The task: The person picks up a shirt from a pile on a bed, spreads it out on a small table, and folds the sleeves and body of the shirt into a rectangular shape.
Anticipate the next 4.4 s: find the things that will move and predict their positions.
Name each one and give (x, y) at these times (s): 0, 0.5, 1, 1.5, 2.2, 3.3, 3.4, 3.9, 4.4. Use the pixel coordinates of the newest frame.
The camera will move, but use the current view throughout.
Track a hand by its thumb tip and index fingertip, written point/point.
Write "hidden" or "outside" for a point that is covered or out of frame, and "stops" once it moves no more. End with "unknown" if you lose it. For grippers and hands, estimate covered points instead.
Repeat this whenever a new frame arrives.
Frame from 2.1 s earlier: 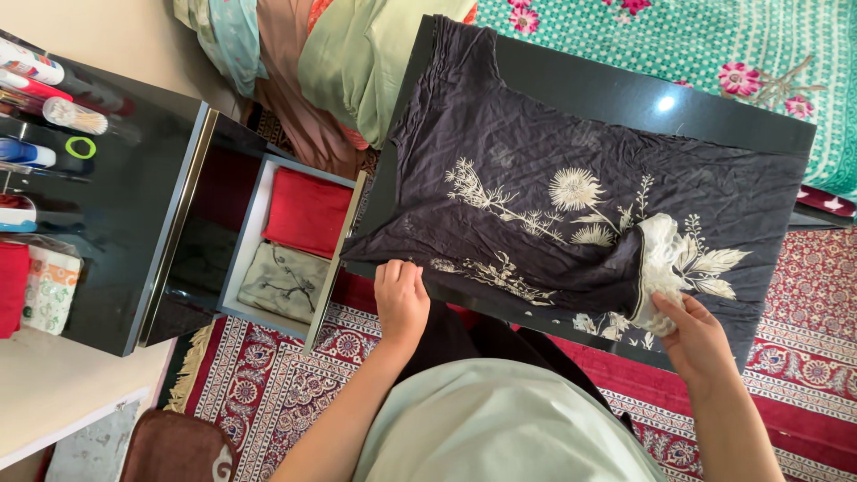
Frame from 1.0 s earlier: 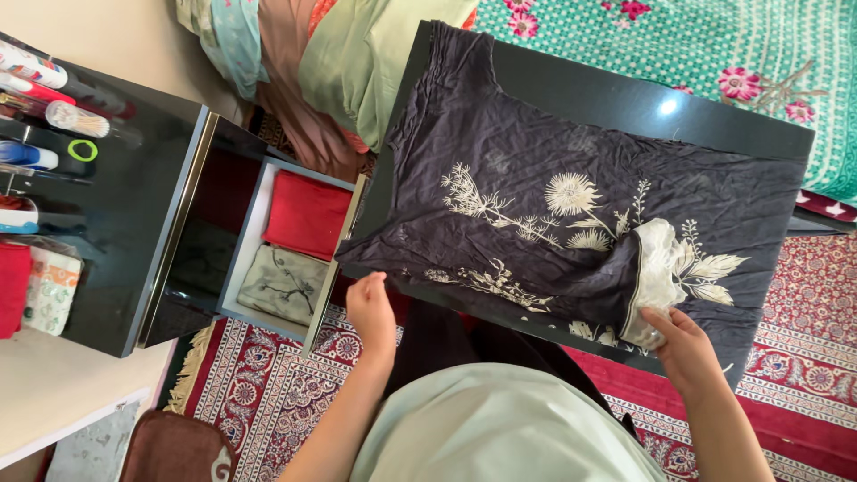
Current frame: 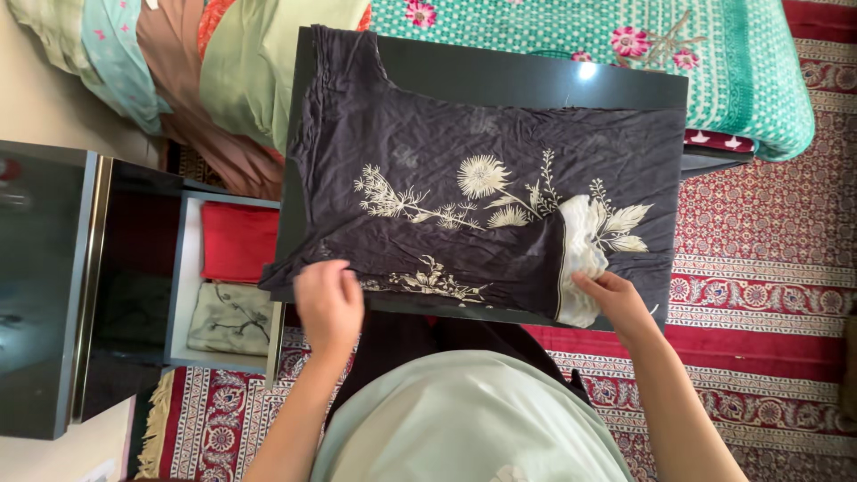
dark floral shirt with white lace trim: (479, 198) (470, 197) (474, 198) (466, 198) (465, 192) (465, 219) (461, 222) (443, 214) (442, 214)
left hand: (335, 273)/(326, 266) (377, 274)/(363, 246) (376, 274)/(363, 244) (373, 273)/(358, 243) (380, 228)/(363, 188) (287, 68)/(280, 62) (292, 62)/(272, 55) (290, 85)/(273, 76) (261, 76)/(244, 69)
right hand: (581, 276)/(576, 279) (581, 277)/(576, 286) (585, 292)/(591, 283) (572, 298)/(593, 256) (628, 264)/(653, 243) (652, 152)/(644, 120) (643, 136)/(635, 108) (638, 131)/(642, 125) (663, 151)/(659, 137)

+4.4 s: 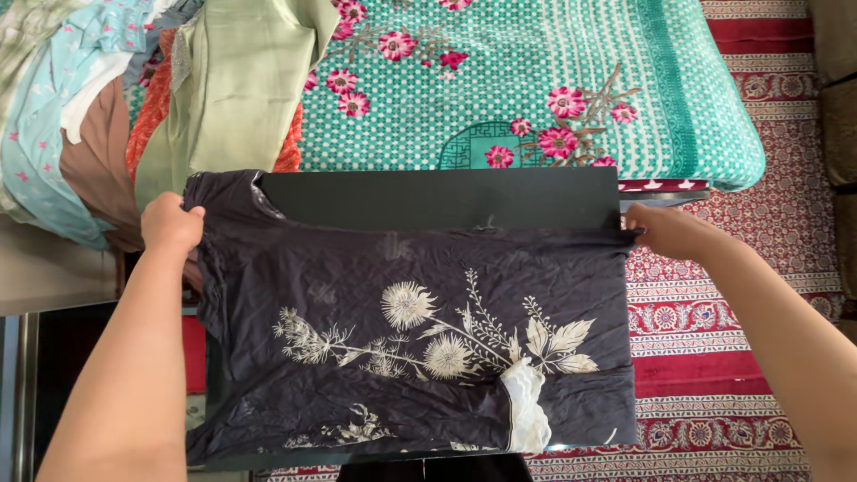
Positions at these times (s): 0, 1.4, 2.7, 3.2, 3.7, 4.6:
dark floral shirt with white lace trim: (412, 335) (432, 339) (428, 357) (430, 379) (433, 401) (414, 417)
left hand: (201, 209)/(182, 205) (181, 260)/(175, 260) (206, 364)/(209, 360) (203, 255)/(206, 270) (234, 204)/(238, 216) (256, 391)/(257, 374)
right hand: (634, 238)/(628, 222) (665, 262)/(668, 255) (649, 337)/(642, 320) (452, 358)/(447, 329) (386, 382)/(381, 346) (403, 388)/(389, 348)

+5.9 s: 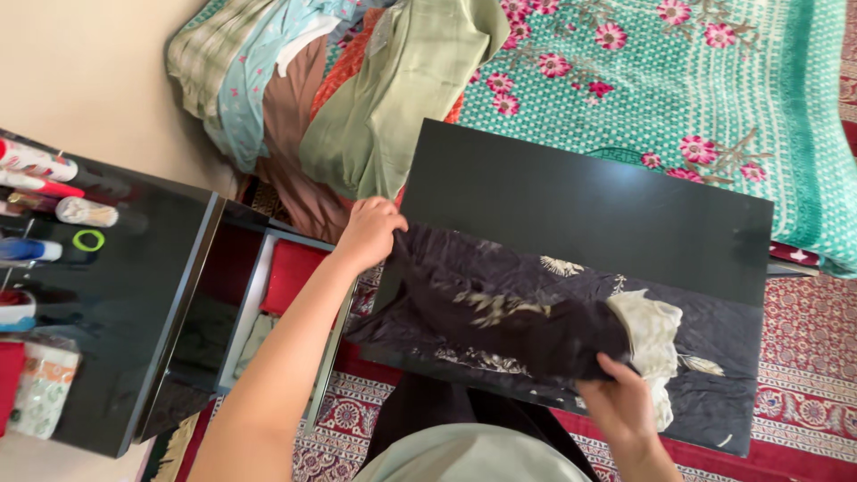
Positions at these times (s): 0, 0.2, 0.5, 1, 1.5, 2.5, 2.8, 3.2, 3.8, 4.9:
left hand: (386, 232)/(400, 231) (377, 229)/(400, 224) (369, 246)/(397, 238) (381, 231)/(397, 227) (385, 218)/(383, 212) (356, 207)/(363, 192) (372, 228)/(384, 210) (378, 224)/(384, 218) (368, 226)/(374, 222) (379, 220)/(380, 217)
right hand: (603, 360)/(589, 334) (615, 351)/(599, 331) (674, 347)/(639, 314) (701, 347)/(670, 315) (671, 362)/(651, 345) (645, 355)/(673, 342) (531, 274)/(537, 254) (527, 276)/(538, 268) (547, 297)/(559, 278) (449, 282)/(449, 265)

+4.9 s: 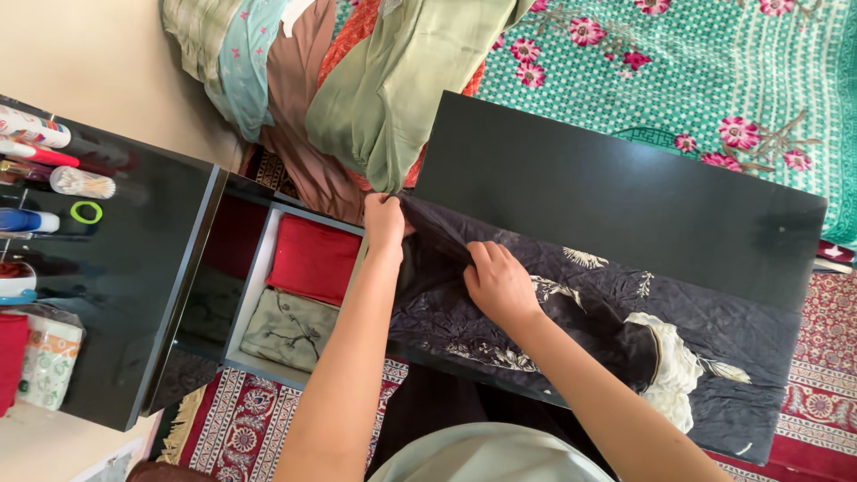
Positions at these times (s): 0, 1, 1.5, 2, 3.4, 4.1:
dark floral shirt with white lace trim: (569, 324) (563, 320) (569, 324) (563, 326) (553, 319) (556, 311)
left hand: (396, 198)/(396, 194) (380, 198)/(384, 191) (388, 214)/(400, 195) (383, 208)/(390, 200) (389, 212)/(394, 214) (388, 207)/(390, 205)
right hand: (471, 265)/(472, 248) (462, 275)/(466, 257) (462, 279)/(474, 258) (443, 272)/(446, 258) (694, 331)/(688, 311) (666, 305)/(669, 277)

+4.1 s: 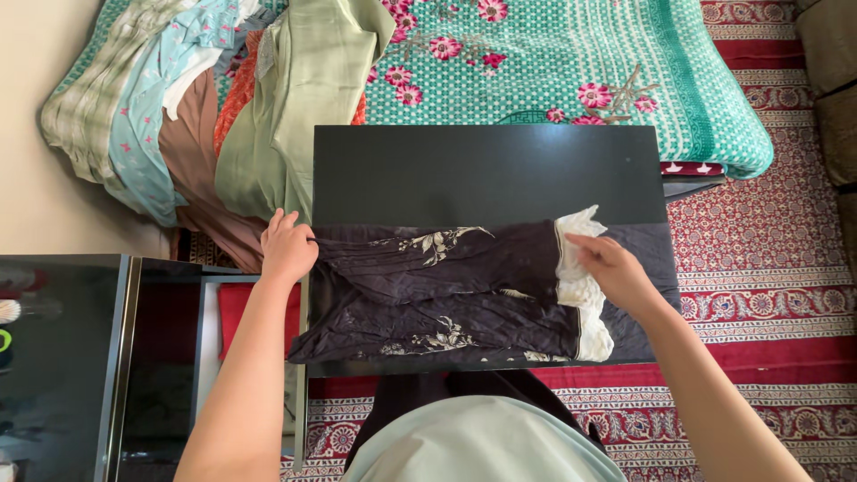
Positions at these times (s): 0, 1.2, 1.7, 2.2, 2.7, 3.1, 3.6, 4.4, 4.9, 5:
dark floral shirt with white lace trim: (485, 295) (481, 298) (486, 305) (483, 307) (483, 304) (487, 301) (479, 295) (461, 295) (471, 290) (466, 285)
left hand: (309, 243)/(312, 240) (304, 241)/(306, 236) (334, 261)/(330, 250) (388, 305)/(392, 298) (298, 243)/(306, 236) (295, 237)/(296, 237) (293, 237)/(296, 221) (351, 241)/(315, 223) (355, 236)/(321, 217) (378, 242)/(347, 220)
right hand: (571, 259)/(568, 234) (588, 291)/(576, 262) (577, 277)/(588, 272) (593, 286)/(608, 269) (535, 265)/(535, 244) (538, 266)/(550, 239) (536, 264)/(547, 236) (548, 276)/(560, 245) (548, 267)/(563, 237) (543, 266)/(560, 238)

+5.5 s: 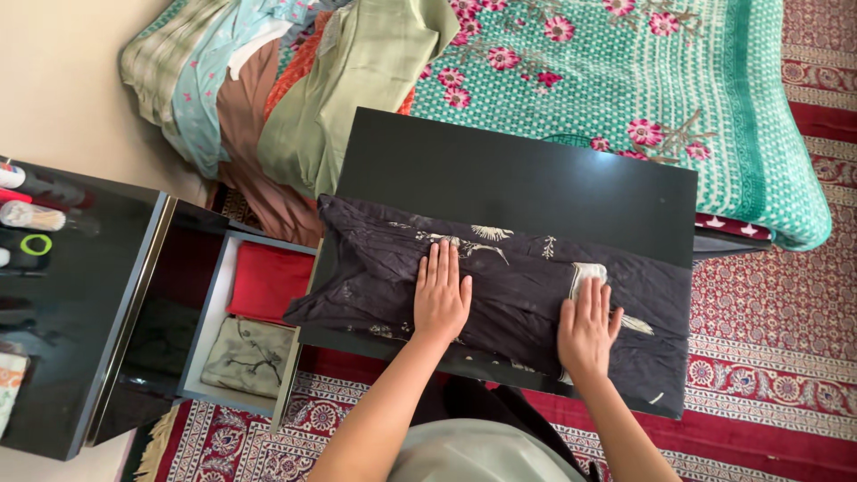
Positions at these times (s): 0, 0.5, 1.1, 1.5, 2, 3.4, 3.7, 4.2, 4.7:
dark floral shirt with white lace trim: (502, 297) (508, 299) (508, 299) (504, 290) (511, 290) (493, 286) (501, 287) (498, 279) (486, 280)
left hand: (469, 277)/(451, 244) (459, 276)/(444, 242) (435, 267)/(419, 235) (430, 266)/(415, 234) (519, 314)/(520, 280) (540, 301)/(536, 264) (529, 303)/(528, 266) (459, 288)/(454, 252) (447, 287)/(443, 250)
right hand: (564, 302)/(585, 276) (563, 310)/(579, 283) (536, 300)/(552, 273) (608, 319)/(604, 308) (534, 296)/(542, 316) (606, 322)/(609, 316) (616, 338)/(618, 330) (563, 322)/(559, 311) (699, 293)/(723, 296)

